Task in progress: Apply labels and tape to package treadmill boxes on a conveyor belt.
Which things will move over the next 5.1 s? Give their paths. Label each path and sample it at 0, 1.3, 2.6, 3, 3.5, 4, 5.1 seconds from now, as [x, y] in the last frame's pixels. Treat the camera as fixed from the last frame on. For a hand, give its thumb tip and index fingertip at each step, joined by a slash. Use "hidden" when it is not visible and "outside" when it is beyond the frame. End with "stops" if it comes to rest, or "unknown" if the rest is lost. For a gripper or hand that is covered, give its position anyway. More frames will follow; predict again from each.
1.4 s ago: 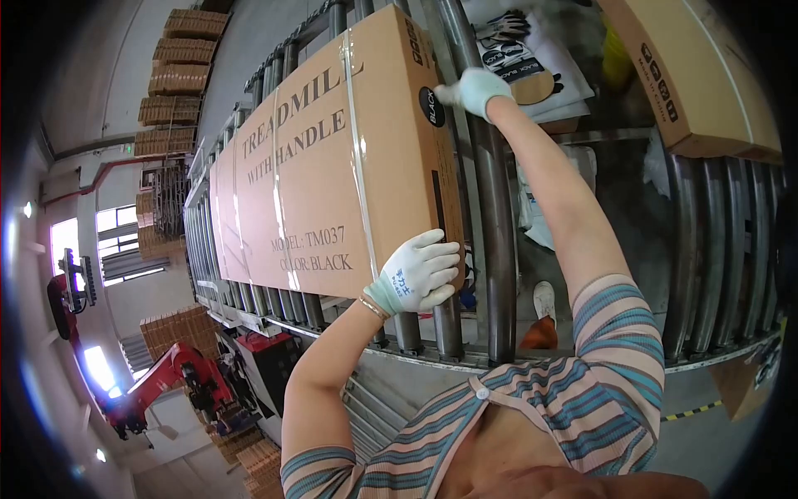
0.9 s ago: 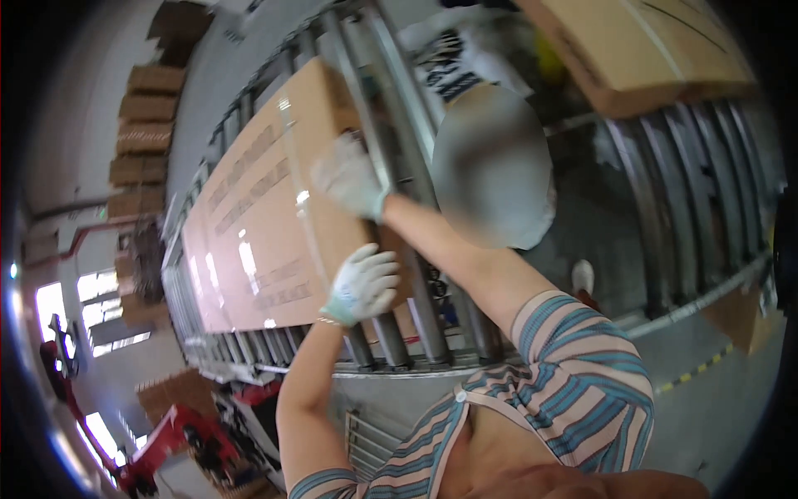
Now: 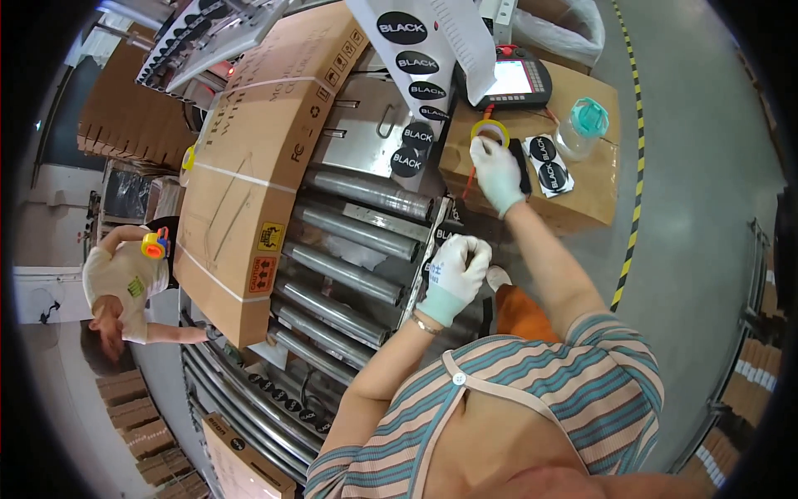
left hand: [484, 250]/[478, 254] [460, 256]/[468, 260] [512, 263]/[504, 259] [437, 374]/[432, 380] [346, 434]/[344, 434] [314, 426]/[314, 424] [288, 388]/[273, 380]
right hand: [474, 148]/[478, 138] [479, 76]/[478, 76] [508, 190]/[501, 188] [381, 318]/[376, 305] [301, 400]/[298, 392] [309, 395]/[303, 374] [338, 375]/[329, 358]

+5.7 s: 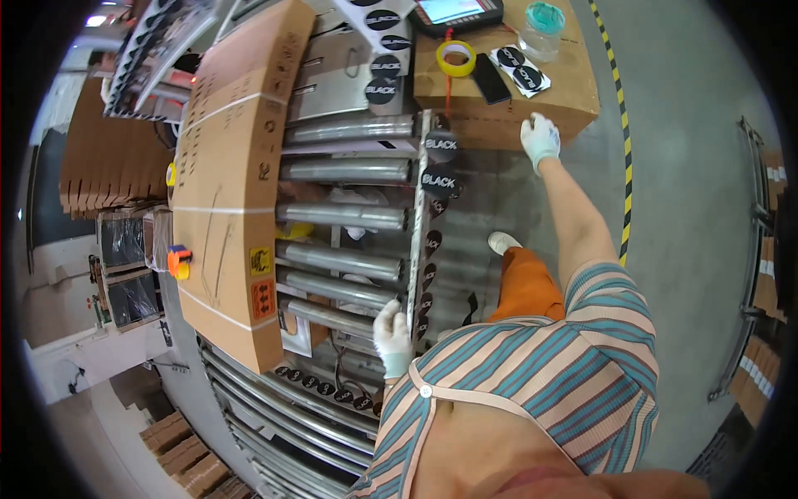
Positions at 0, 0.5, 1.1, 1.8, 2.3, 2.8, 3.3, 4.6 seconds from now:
small white label backing sheet: [520, 70] [517, 68] [488, 64] [451, 192] [409, 340] [402, 345] [405, 360] [414, 382]
round BLACK sticker: [527, 79] [525, 79] [495, 76] [425, 183] [396, 312] [422, 215] [431, 202] [436, 217]
round BLACK sticker: [510, 57] [511, 59] [484, 55] [482, 202] [430, 343] [422, 337] [432, 356] [422, 354]
left hand: [397, 316]/[391, 307] [439, 272]/[435, 264] [461, 177]/[447, 170] [383, 180]/[395, 182] [374, 281]/[383, 283] [353, 345]/[357, 339] [367, 353]/[374, 338] [390, 335]/[400, 335]
right hand: [525, 122]/[533, 116] [521, 92]/[541, 79] [506, 100]/[505, 85] [436, 171]/[402, 153] [400, 289]/[392, 287] [425, 207]/[418, 175] [425, 210]/[456, 186] [422, 354]/[409, 354]

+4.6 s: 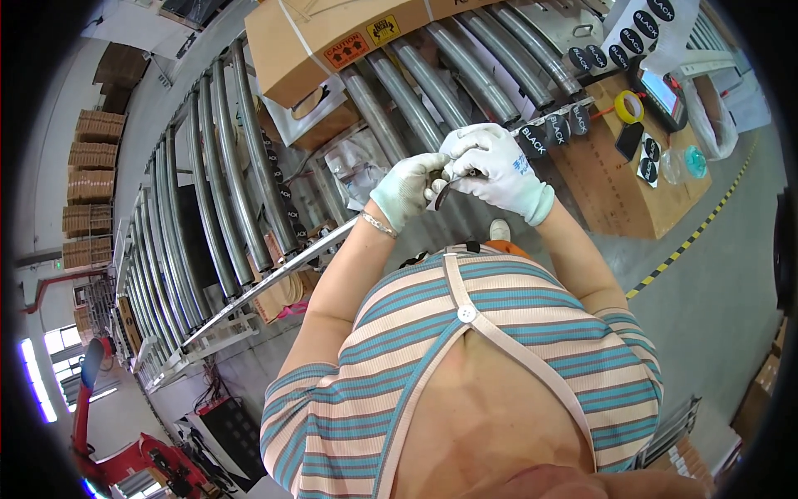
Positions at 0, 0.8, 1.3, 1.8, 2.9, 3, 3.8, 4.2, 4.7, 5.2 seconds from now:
cardboard treadmill box: [349, 27] [349, 27] [349, 27] [349, 27] [349, 27] [349, 27] [349, 27] [330, 5] [311, 20] [333, 10]
small white label backing sheet: [443, 190] [434, 170] [565, 138] [647, 140] stops
round BLACK sticker: [444, 192] [498, 149] hidden hidden [500, 154] stops
blue and orange tape dispenser: outside outside outside hidden hidden hidden hidden hidden [316, 98] [304, 101]
left hand: [439, 154]/[447, 161] [398, 156]/[408, 159] [540, 132]/[538, 138] [537, 132]/[535, 137] [381, 185]/[388, 192] [363, 192]/[370, 198] [266, 138]/[256, 134] [289, 93]/[279, 62] [288, 99]/[279, 66] [289, 98]/[276, 71]
right hand: [460, 184]/[462, 169] [491, 145]/[511, 152] [565, 174]/[560, 170] [639, 145]/[637, 145] [602, 145]/[594, 150] [597, 138]/[589, 143] [332, 109]/[333, 114] [342, 98]/[337, 102] [344, 104]/[334, 107] [345, 111]/[329, 118]

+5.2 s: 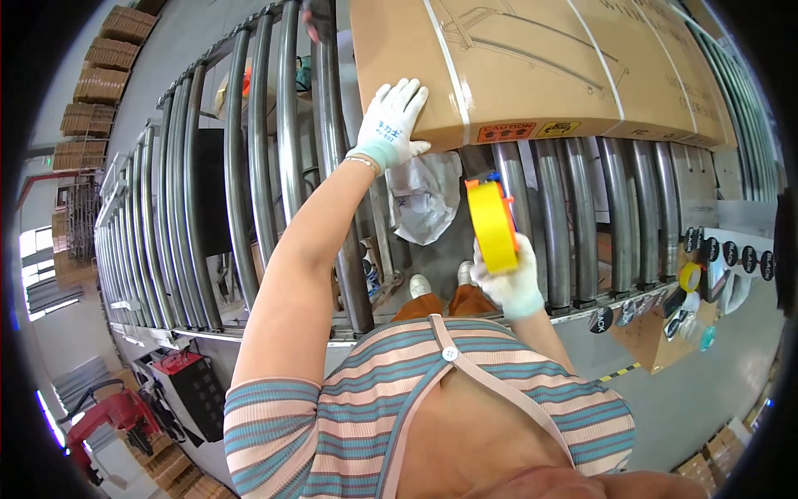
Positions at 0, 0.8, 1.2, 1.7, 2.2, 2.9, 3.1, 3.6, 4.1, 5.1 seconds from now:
cardboard treadmill box: [555, 69] [398, 51] [398, 51] [398, 51] [427, 124] [422, 179] [387, 182] [388, 164] [350, 136] [291, 113]
blue and orange tape dispenser: [493, 225] [374, 173] [371, 174] [409, 54] [409, 156] hidden hidden hidden hidden hidden
left hand: [426, 141]/[423, 89] [339, 114]/[370, 124] [353, 41]/[347, 47] outside [365, 63]/[344, 50] [406, 192]/[384, 165] [393, 193]/[368, 171] [402, 180]/[383, 166] [360, 321]/[323, 311] [310, 448]/[308, 445]
right hand: [514, 234]/[490, 230] [416, 204]/[405, 158] [405, 215]/[409, 168] [401, 48]/[416, 31] [415, 183]/[442, 136] [393, 285]/[395, 266] [384, 302]/[384, 288] [442, 282]/[443, 277] [454, 227]/[454, 223] [262, 386]/[259, 381]

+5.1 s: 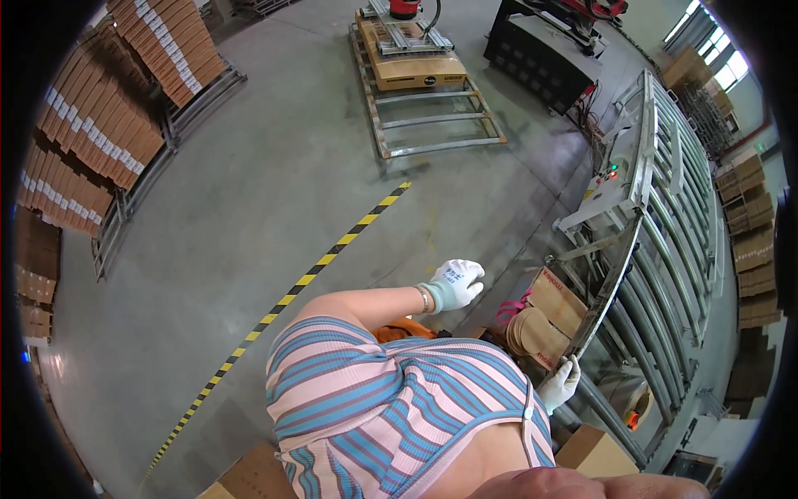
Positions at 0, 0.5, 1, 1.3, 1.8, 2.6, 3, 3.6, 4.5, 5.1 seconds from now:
cardboard treadmill box: [596, 454] [596, 454] [596, 454] [596, 454] [596, 454] [539, 481] [529, 479] [535, 493] [534, 482] [521, 487]
left hand: [480, 285]/[480, 274] [477, 291]/[476, 282] [504, 326]/[505, 316] [525, 385]/[530, 373] [532, 476]/[541, 468] outside outside outside outside outside
right hand: [570, 364]/[571, 356] [559, 364]/[561, 357] [543, 400]/[546, 394] [540, 435]/[545, 426] [510, 491]/[513, 485] outside outside/[453, 498] [461, 498]/[461, 494] [462, 484]/[467, 477] [470, 490]/[478, 486]

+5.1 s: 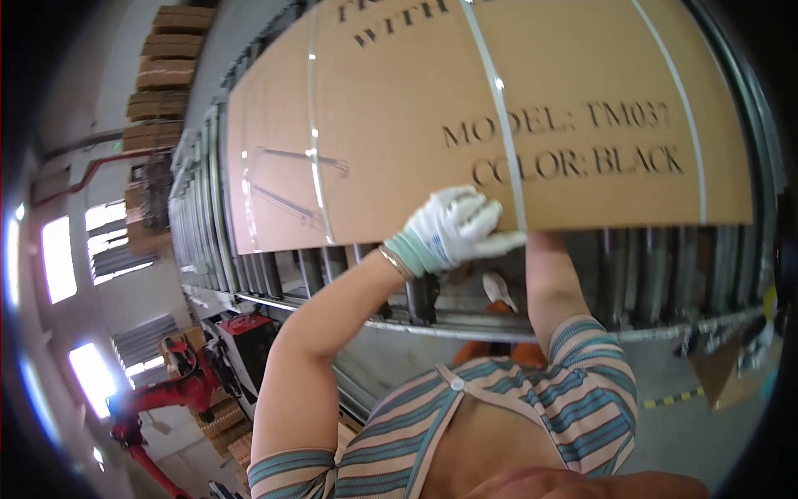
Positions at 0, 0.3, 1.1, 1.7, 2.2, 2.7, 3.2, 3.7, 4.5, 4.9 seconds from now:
cardboard treadmill box: [461, 119] [447, 129] [362, 128] [362, 128] [362, 128] [349, 134] [342, 159] [499, 198] [356, 161] [344, 136]
blue and orange tape dispenser: hidden [522, 261] [494, 177] [423, 145] [425, 57] [418, 132] [391, 344] hidden hidden outside
left hand: [488, 233]/[526, 239] [485, 218]/[519, 219] [363, 159]/[392, 161] [386, 54]/[390, 53] outside [402, 60]/[374, 44] [430, 171]/[427, 139] [428, 197]/[434, 166] [414, 210]/[436, 178] [421, 213]/[432, 177]
right hand: [531, 182]/[520, 172] [545, 249]/[534, 243] [498, 234]/[495, 183] [416, 193]/[430, 136] [380, 45]/[402, 15] [409, 148]/[449, 103] [461, 330]/[495, 277] [467, 339]/[469, 326] [509, 230]/[488, 229] [542, 218]/[514, 202]

